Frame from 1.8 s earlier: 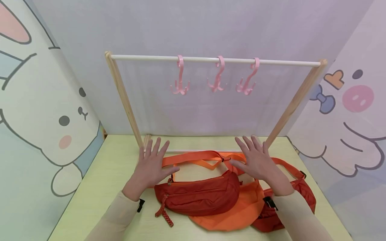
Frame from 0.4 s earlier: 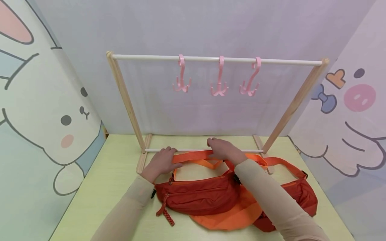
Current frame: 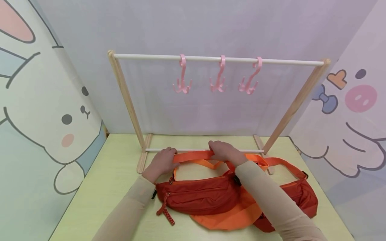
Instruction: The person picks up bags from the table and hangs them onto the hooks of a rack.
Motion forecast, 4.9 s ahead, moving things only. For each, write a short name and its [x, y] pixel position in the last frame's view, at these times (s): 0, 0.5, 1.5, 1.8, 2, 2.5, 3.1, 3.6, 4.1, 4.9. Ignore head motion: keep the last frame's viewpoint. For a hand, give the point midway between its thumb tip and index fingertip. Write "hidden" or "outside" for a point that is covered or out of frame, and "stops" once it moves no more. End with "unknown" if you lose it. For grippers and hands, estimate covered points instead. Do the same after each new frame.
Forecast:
dark red waist bag with orange zipper: [200, 196] [200, 196] [199, 195] [199, 194] [198, 193] [198, 189] [189, 169] [184, 162] [181, 148] [182, 147]
left hand: [178, 161] [176, 161] [166, 149] [160, 145] [159, 143] [164, 138] [160, 122] [156, 101] [155, 89] [158, 91]
right hand: [211, 158] [214, 153] [218, 144] [221, 141] [223, 138] [209, 136] [211, 120] [208, 99] [206, 90] [205, 93]

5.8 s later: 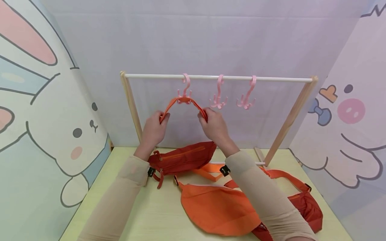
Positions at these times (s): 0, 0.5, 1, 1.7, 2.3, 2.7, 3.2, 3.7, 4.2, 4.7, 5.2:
left hand: [167, 117] [166, 125] [166, 125] [159, 125] [164, 130] [181, 144] [192, 158] [194, 162] [195, 164] [193, 165] [197, 168]
right hand: [200, 115] [199, 121] [202, 121] [215, 133] [226, 143] [229, 155] [235, 168] [240, 171] [239, 171] [238, 173] [227, 175]

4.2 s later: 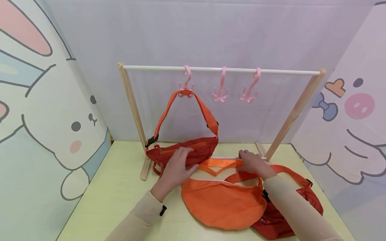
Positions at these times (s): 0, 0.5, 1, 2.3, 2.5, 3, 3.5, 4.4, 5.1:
bright orange waist bag with white zipper: [223, 204] [223, 205] [223, 204] [223, 205] [224, 205] [224, 207] [225, 209] [219, 214] [212, 200]
left hand: [196, 160] [195, 161] [198, 163] [216, 174] [218, 175] [217, 174] [214, 160] [199, 143] [198, 128]
right hand: [240, 167] [240, 169] [228, 171] [222, 175] [221, 174] [223, 169] [227, 161] [231, 142] [232, 124]

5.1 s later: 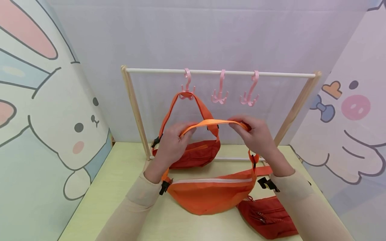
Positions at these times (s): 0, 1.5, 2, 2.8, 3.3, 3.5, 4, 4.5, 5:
bright orange waist bag with white zipper: [210, 195] [212, 164] [212, 164] [211, 169] [208, 169] [207, 168] [206, 167] [205, 167] [205, 164]
left hand: [197, 128] [200, 91] [200, 94] [201, 113] [198, 121] [196, 124] [193, 129] [191, 133] [192, 136]
right hand: [231, 125] [238, 91] [236, 94] [232, 103] [230, 108] [228, 111] [228, 115] [230, 119] [237, 125]

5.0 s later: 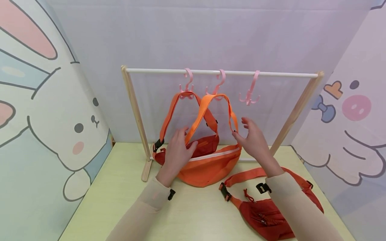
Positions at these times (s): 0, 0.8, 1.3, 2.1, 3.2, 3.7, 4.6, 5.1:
rust red waist bag with front pocket: [271, 217] [271, 217] [271, 217] [271, 217] [276, 213] [275, 213] [266, 213] [264, 213]
left hand: [193, 137] [196, 147] [210, 160] [222, 173] [226, 177] [229, 176] [233, 175] [234, 175]
right hand: [239, 126] [251, 140] [255, 152] [261, 172] [264, 177] [259, 172] [245, 167] [241, 164]

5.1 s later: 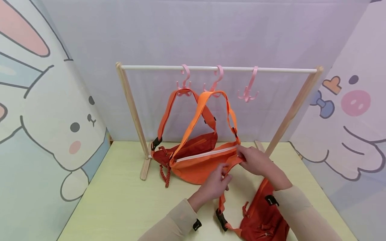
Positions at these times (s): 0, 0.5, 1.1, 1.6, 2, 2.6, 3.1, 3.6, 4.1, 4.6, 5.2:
rust red waist bag with front pocket: [264, 214] [256, 210] [242, 204] [235, 178] [243, 172] [243, 154] [245, 147] [245, 145] [243, 148] [243, 150] [240, 153]
left hand: [233, 173] [232, 166] [233, 154] [233, 141] [235, 126] [237, 109] [238, 101] [238, 100] [236, 103] [234, 109] [229, 119]
right hand: [240, 162] [246, 158] [257, 148] [266, 135] [271, 119] [273, 96] [272, 84] [269, 83] [264, 87] [262, 94] [260, 100]

